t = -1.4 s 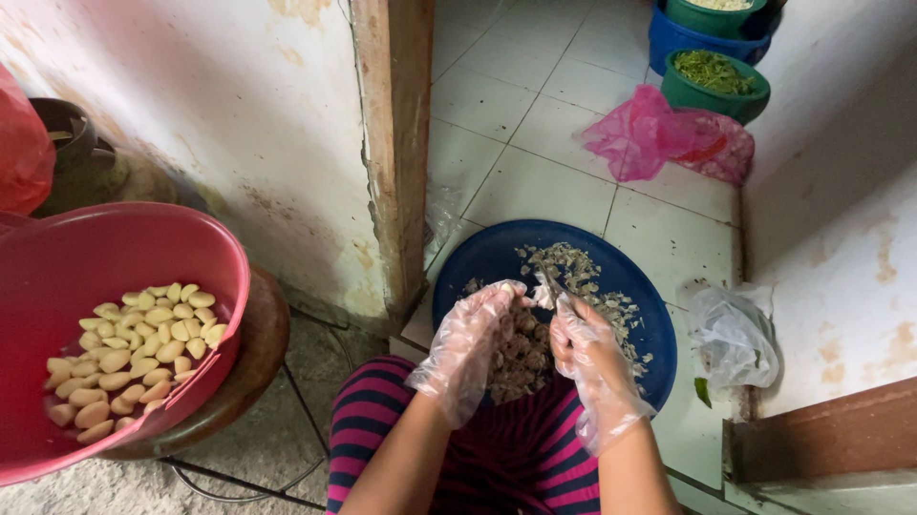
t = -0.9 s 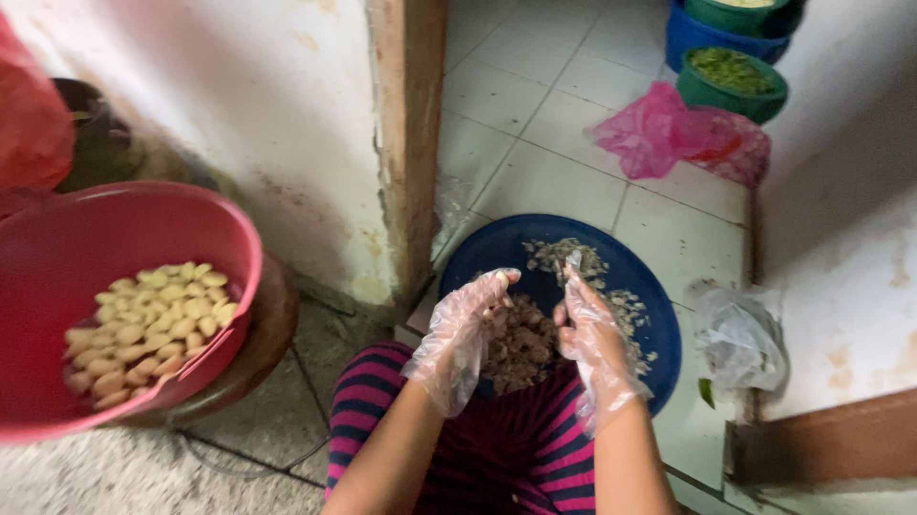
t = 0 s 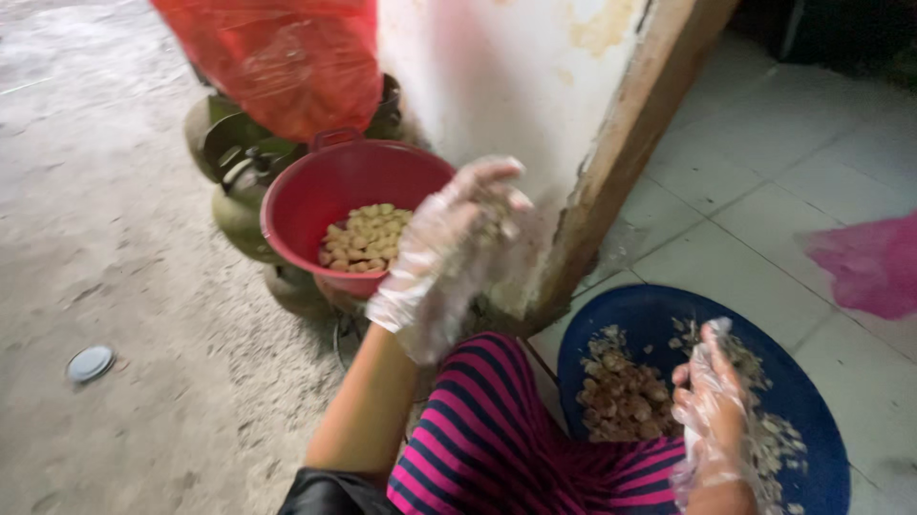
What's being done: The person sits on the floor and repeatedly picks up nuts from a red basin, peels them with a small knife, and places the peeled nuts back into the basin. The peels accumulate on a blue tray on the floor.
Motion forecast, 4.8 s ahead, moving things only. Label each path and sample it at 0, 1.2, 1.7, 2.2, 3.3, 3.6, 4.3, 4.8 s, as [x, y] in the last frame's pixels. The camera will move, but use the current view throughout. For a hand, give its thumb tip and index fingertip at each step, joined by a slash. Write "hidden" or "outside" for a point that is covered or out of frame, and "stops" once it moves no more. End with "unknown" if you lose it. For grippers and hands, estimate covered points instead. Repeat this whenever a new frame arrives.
small knife: [698, 332] [677, 326] [642, 340] [630, 330] [657, 328] [675, 336] [655, 342] [653, 343]
pale nut-like garlic clove: hidden [647, 316] [641, 333] [628, 335] [647, 321] [649, 323] [647, 325] [650, 339]
left hand: [494, 210]/[508, 170] [667, 312]/[674, 300] [660, 311]/[676, 315] [640, 309]/[647, 311] [660, 315]/[668, 309] [653, 305]/[664, 294] [654, 312]/[665, 303] [656, 322]/[658, 327]
right hand: [694, 340]/[702, 307] [677, 351]/[674, 328] [646, 367]/[646, 331] [637, 352]/[641, 329] [658, 349]/[654, 333] [677, 355]/[670, 339] [642, 371]/[654, 334] [651, 368]/[659, 349]

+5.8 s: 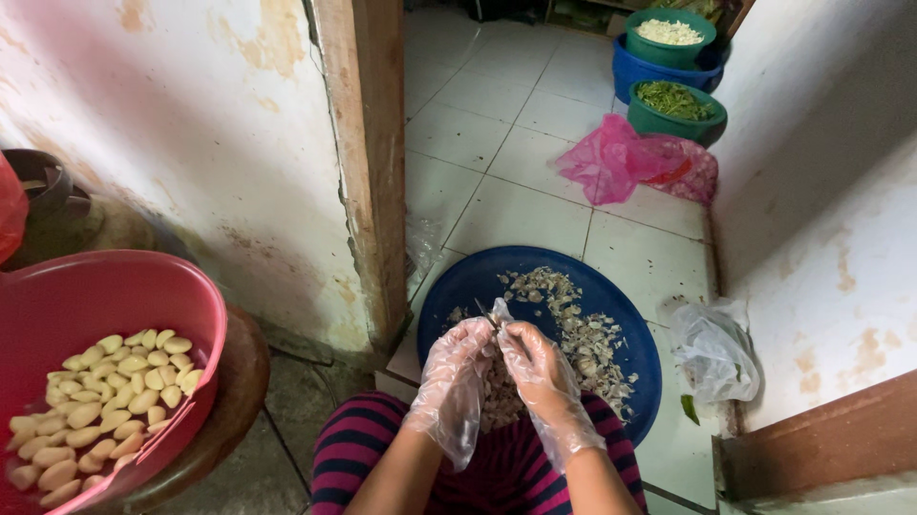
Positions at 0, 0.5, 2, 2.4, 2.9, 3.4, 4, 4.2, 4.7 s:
small knife: [487, 315] [495, 314] [506, 319] [500, 321] [506, 324] [502, 322] [500, 310] [495, 319] [494, 327]
pale nut-like garlic clove: [489, 325] [496, 326] [507, 325] [502, 326] [495, 320] [491, 319] [493, 316] [491, 323] [490, 330]
left hand: [498, 302]/[504, 302] [495, 306]/[503, 307] [515, 317]/[527, 304] [516, 310]/[529, 298] [509, 314]/[519, 301] [503, 309]/[516, 305] [504, 307]/[511, 297] [501, 314]/[505, 303] [503, 323]/[507, 314]
right hand: [500, 338]/[500, 330] [505, 334]/[505, 341] [518, 348]/[512, 316] [515, 349]/[511, 323] [511, 353]/[499, 316] [502, 336]/[497, 315] [510, 339]/[504, 313] [508, 348]/[502, 318] [505, 350]/[498, 321]

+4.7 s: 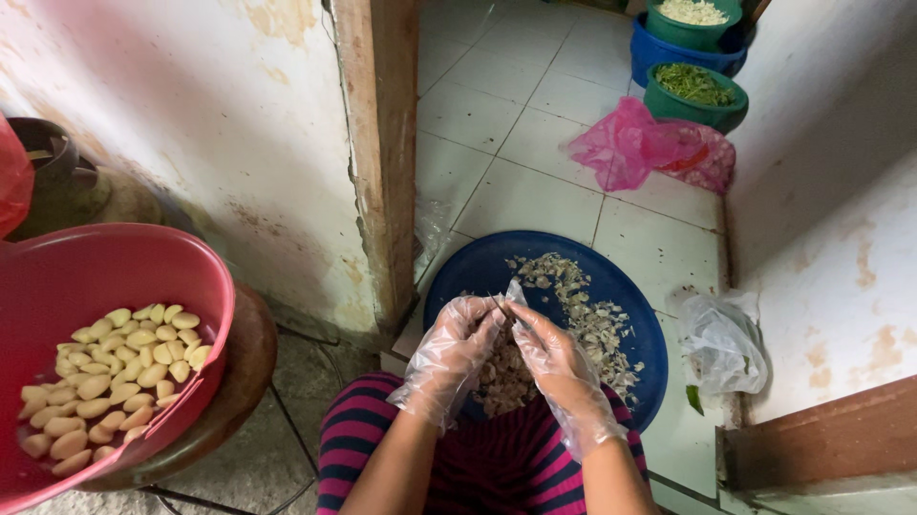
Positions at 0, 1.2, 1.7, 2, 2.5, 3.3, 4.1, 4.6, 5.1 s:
small knife: [503, 309] [501, 303] [507, 305] [502, 305] [492, 306] [513, 293] stops
left hand: [514, 304]/[518, 296] [515, 297]/[521, 286] [517, 299]/[523, 288] [510, 310]/[515, 302] [495, 317]/[504, 305] [521, 305]/[523, 292] [514, 297]/[520, 290] [515, 294]/[520, 292] [503, 301]/[516, 291]
right hand: [514, 333]/[507, 303] [514, 327]/[510, 302] [514, 329]/[506, 305] [511, 328]/[509, 307] [507, 328]/[502, 297] [520, 314]/[512, 297] [523, 330]/[517, 305] [509, 324]/[503, 301] [526, 321]/[509, 307]

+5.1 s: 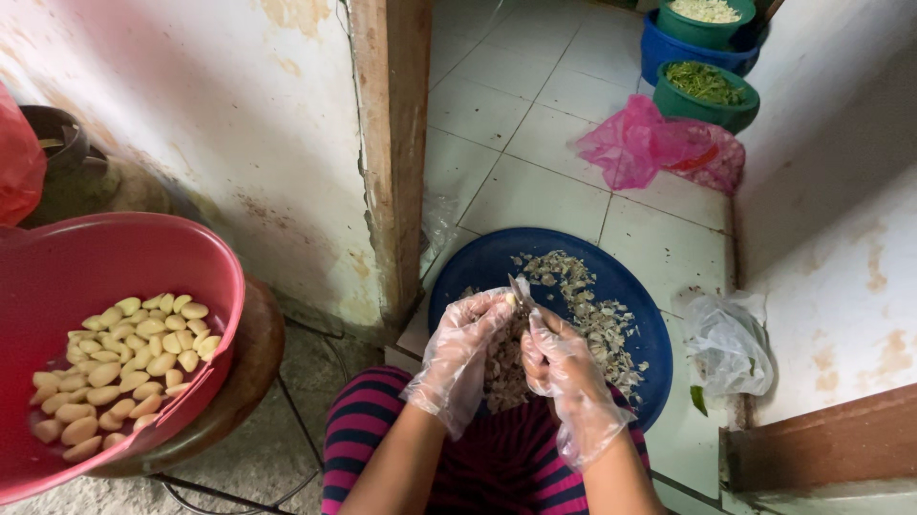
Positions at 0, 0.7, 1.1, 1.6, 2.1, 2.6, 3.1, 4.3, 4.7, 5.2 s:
small knife: [519, 293] [519, 292] [546, 294] [562, 291] [571, 282] [588, 298] [563, 284] [555, 308] [559, 324] [572, 326]
pale nut-like garlic clove: [510, 299] [516, 297] [505, 292] [477, 267] hidden hidden hidden hidden hidden hidden
pale nut-like garlic clove: hidden hidden hidden hidden hidden hidden [549, 279] [554, 311] [568, 325] [583, 337]
left hand: [512, 297]/[525, 287] [523, 286]/[530, 281] [512, 275]/[520, 267] [480, 275]/[473, 261] [281, 245]/[301, 202] [546, 268]/[571, 232] [561, 266]/[554, 250] [572, 305]/[578, 281] [573, 321]/[577, 294] [587, 337]/[602, 315]
right hand: [533, 318]/[517, 303] [534, 318]/[521, 301] [554, 304]/[545, 321] [565, 292]/[548, 284] [580, 284]/[555, 278] [594, 304]/[571, 294] [570, 306]/[556, 274] [558, 325]/[550, 291] [567, 346]/[560, 312] [585, 346]/[565, 325]

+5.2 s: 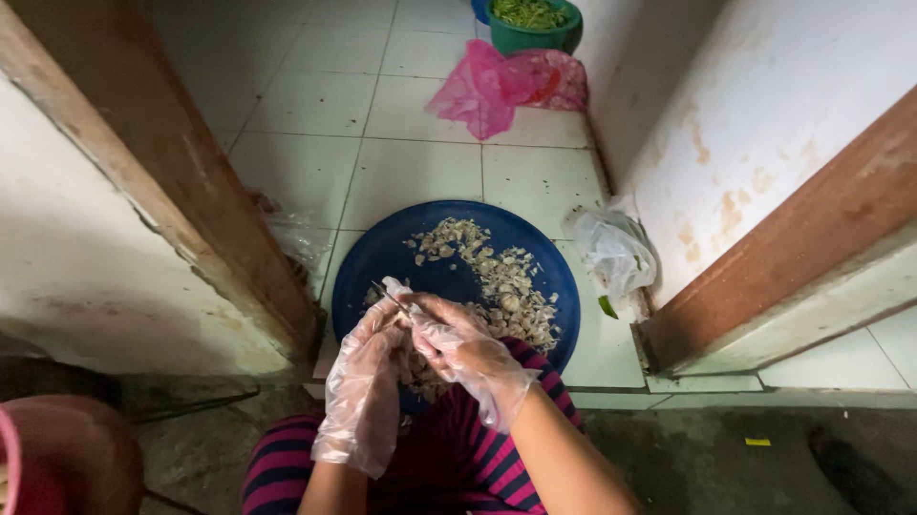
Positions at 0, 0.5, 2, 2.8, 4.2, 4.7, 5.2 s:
small knife: [398, 305] [401, 297] [398, 294] [375, 297] [382, 294] [400, 288] [378, 314]
pale nut-like garlic clove: [398, 316] [407, 312] [382, 298] [362, 298] [387, 313] [389, 311] [376, 328]
left hand: [400, 315]/[413, 285] [413, 302]/[425, 279] [375, 296]/[392, 273] [376, 279]/[384, 254] [397, 303]/[405, 291] [383, 308]/[404, 293] [374, 300]/[390, 295]
right hand: [415, 320]/[394, 306] [425, 312]/[398, 294] [404, 314]/[386, 283] [392, 316]/[378, 282] [392, 310]/[393, 309] [415, 301]/[410, 309] [401, 320]/[403, 332]

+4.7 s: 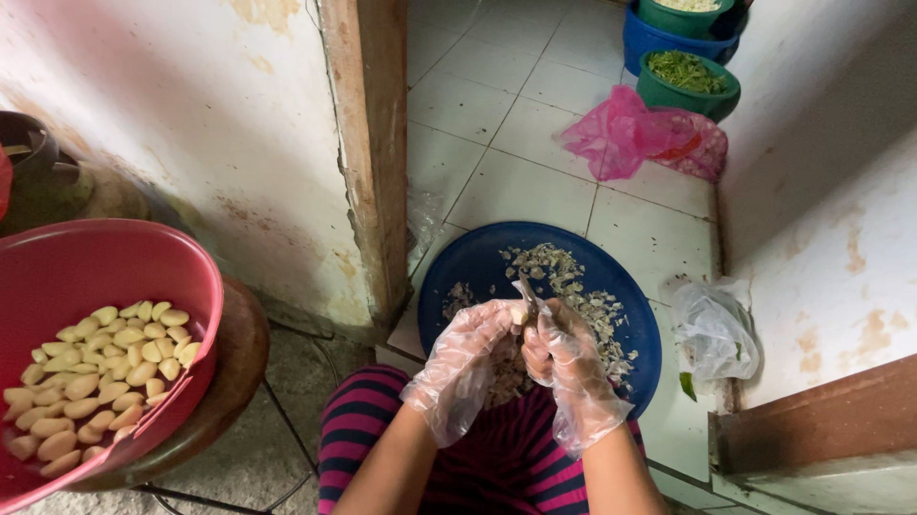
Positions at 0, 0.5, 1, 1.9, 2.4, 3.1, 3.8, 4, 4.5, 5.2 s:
small knife: [527, 293] [499, 310] [516, 299] [529, 296] [507, 300] [514, 297] [516, 295] [516, 290] [526, 288] [547, 291]
pale nut-like garlic clove: [517, 310] [497, 323] [510, 318] [504, 300] [506, 299] [507, 299] [509, 302] [503, 299] stops
left hand: [515, 305]/[535, 299] [506, 296]/[519, 296] [528, 303]/[533, 303] [529, 296]/[532, 266] [530, 288]/[534, 268] [526, 292]/[528, 272] [527, 291]/[530, 275] [512, 278]/[515, 260] [522, 294]/[525, 281] [517, 288]/[518, 270]
right hand: [539, 311]/[529, 316] [520, 324]/[515, 336] [531, 315]/[531, 321] [528, 320]/[524, 282] [513, 323]/[504, 300] [518, 326]/[510, 291] [516, 321]/[512, 292] [529, 310]/[513, 301] [535, 306]/[521, 306] [547, 302]/[539, 285]

